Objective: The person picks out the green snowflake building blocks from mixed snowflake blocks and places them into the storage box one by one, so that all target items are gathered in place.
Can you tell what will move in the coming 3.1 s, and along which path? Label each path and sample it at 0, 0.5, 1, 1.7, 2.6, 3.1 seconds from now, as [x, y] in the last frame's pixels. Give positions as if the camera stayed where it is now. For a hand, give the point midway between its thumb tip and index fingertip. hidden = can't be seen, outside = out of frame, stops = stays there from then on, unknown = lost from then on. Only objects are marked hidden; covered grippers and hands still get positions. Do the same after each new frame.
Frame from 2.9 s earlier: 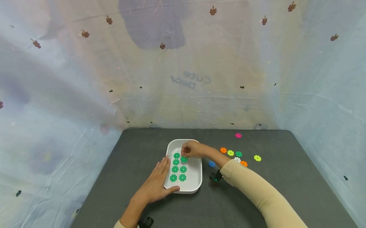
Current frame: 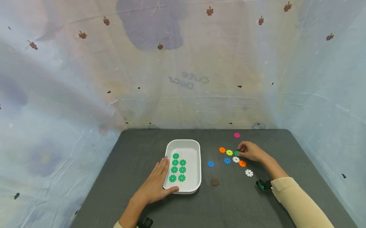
green snowflake block: [237, 153] [236, 153] [226, 150] [200, 148] [182, 153] [182, 155]
right hand: [236, 154] [235, 152] [225, 149] [199, 147] [180, 152] [180, 153]

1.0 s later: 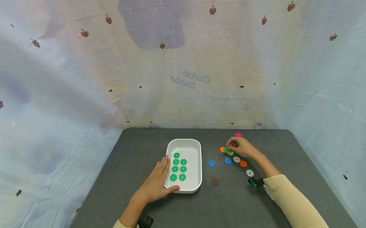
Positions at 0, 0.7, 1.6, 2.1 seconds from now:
green snowflake block: [227, 150] [201, 147] [183, 153] [183, 154]
right hand: [226, 148] [200, 147] [181, 151] [181, 153]

